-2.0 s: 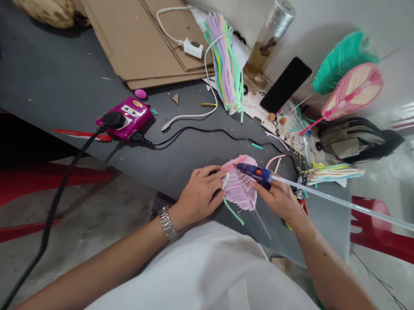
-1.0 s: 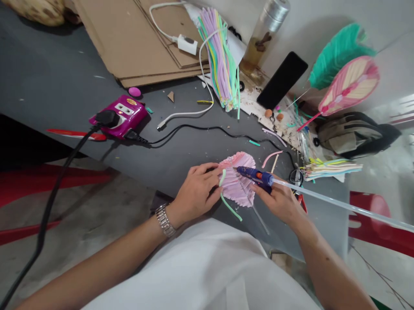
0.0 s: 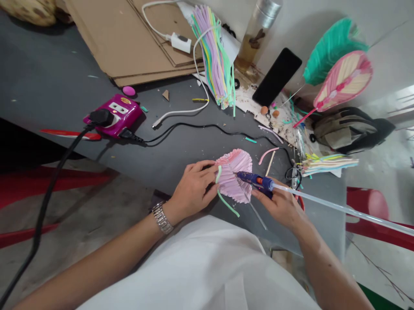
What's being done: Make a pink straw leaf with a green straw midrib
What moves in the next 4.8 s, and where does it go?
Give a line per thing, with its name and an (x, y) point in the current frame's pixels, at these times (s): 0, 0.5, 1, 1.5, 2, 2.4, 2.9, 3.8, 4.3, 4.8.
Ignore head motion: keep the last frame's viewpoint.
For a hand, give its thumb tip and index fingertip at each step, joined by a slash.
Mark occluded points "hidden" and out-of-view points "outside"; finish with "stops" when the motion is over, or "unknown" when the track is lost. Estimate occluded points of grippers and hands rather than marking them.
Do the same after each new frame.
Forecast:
blue hot glue gun: (261, 183) (262, 185) (264, 188) (266, 190) (265, 191) (267, 193) (269, 198) (273, 204) (274, 207) (276, 211)
right hand: (254, 190)/(255, 191) (256, 193)/(259, 195) (258, 196)/(260, 199) (260, 199)/(261, 200) (259, 200)/(259, 199) (261, 202)/(261, 201) (264, 206)/(265, 205) (268, 213)/(270, 215) (269, 215)/(274, 220) (272, 218)/(276, 223)

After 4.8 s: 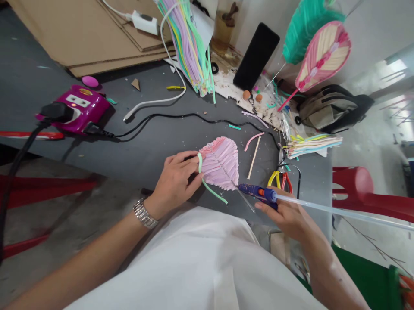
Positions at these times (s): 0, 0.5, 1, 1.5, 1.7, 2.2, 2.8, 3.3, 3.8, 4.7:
blue hot glue gun: (263, 194) (265, 197) (267, 196) (265, 197) (264, 196) (262, 193) (259, 188) (259, 188) (251, 178) (248, 175)
right hand: (258, 201)/(263, 205) (263, 205)/(264, 208) (262, 205)/(265, 207) (261, 205)/(263, 206) (261, 205)/(263, 207) (257, 200)/(263, 205) (253, 197)/(259, 200) (255, 197)/(261, 200) (247, 189)/(250, 189) (246, 185)/(248, 185)

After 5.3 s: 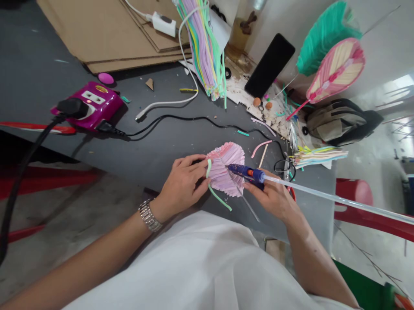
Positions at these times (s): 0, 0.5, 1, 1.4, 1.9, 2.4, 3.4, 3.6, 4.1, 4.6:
blue hot glue gun: (252, 175) (253, 179) (258, 187) (278, 188) (324, 203) (314, 198) stops
light green straw: (210, 187) (210, 187) (210, 187) (209, 187) (199, 170) (227, 182) (225, 182) (227, 174) (237, 155) (232, 154)
left hand: (208, 179)/(205, 183) (208, 178)/(204, 184) (208, 178)/(204, 184) (208, 179)/(205, 183) (205, 169)/(201, 173) (233, 176)/(222, 180) (224, 169)/(211, 173) (226, 167)/(216, 173) (230, 138)/(222, 148) (218, 128)/(215, 138)
right hand: (245, 183)/(248, 185) (248, 187)/(251, 188) (253, 194)/(253, 193) (270, 197)/(268, 196) (325, 201)/(319, 203) (276, 203)/(272, 194) (235, 193)/(234, 194) (233, 180)/(226, 184) (239, 158)/(236, 163) (233, 153)/(231, 158)

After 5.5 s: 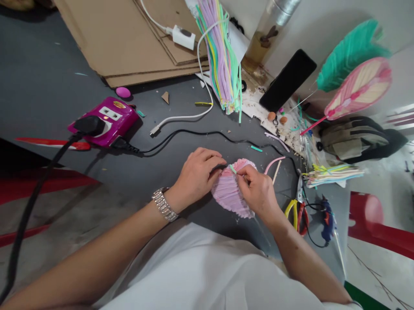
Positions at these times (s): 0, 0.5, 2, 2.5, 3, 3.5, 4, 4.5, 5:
light green straw: (241, 181) (240, 181) (242, 186) (242, 188) (243, 192) stops
right hand: (240, 176)/(238, 180) (239, 176)/(238, 179) (240, 179)/(236, 180) (248, 195)/(241, 197) (253, 204)/(244, 205) (257, 214)/(248, 215) (265, 226)/(255, 224) stops

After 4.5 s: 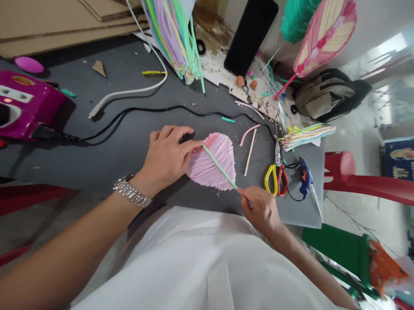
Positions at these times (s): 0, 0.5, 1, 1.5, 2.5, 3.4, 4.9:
left hand: (191, 149)/(202, 145) (191, 149)/(203, 146) (189, 149)/(201, 146) (190, 149)/(202, 146) (197, 150)/(203, 147) (209, 149)/(205, 149) (222, 171)/(210, 145)
right hand: (248, 195)/(238, 197) (245, 195)/(237, 196) (240, 194)/(238, 201) (239, 195)/(236, 200) (236, 194)/(239, 206) (238, 194)/(238, 205) (236, 196)/(236, 203)

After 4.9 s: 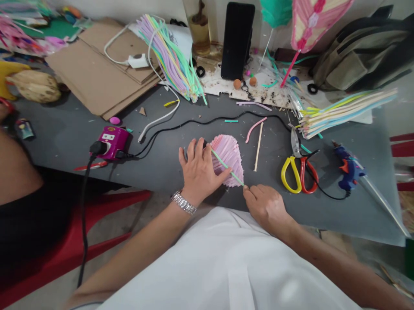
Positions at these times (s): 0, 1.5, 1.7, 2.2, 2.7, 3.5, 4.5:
left hand: (229, 168)/(214, 146) (234, 173)/(225, 165) (236, 176)/(226, 164) (239, 179)/(227, 161) (241, 180)/(227, 160) (242, 180)/(227, 160) (221, 160)/(216, 148)
right hand: (247, 192)/(248, 200) (247, 193)/(247, 198) (247, 193)/(247, 198) (247, 192)/(248, 200) (248, 192)/(252, 203) (248, 193)/(250, 200) (240, 182)/(241, 185)

